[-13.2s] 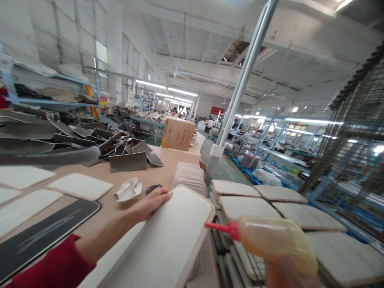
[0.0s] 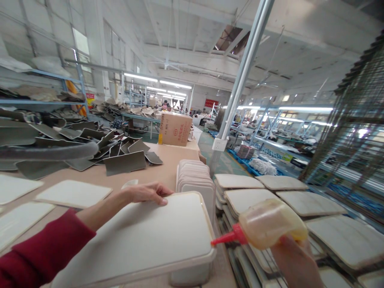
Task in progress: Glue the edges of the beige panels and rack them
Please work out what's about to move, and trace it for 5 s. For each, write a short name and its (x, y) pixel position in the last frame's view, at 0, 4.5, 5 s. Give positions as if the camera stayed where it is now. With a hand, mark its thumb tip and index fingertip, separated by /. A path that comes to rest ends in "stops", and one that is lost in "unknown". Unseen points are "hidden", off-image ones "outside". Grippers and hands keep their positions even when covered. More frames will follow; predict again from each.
glue squeeze bottle with red nozzle: (268, 224) (265, 227) (240, 252)
long beige rounded panel: (144, 238) (168, 231) (171, 227)
left hand: (168, 206)/(173, 209) (182, 184)/(184, 185) (181, 181)/(181, 181)
right hand: (278, 231)/(282, 231) (268, 233)/(275, 222) (252, 262)/(254, 242)

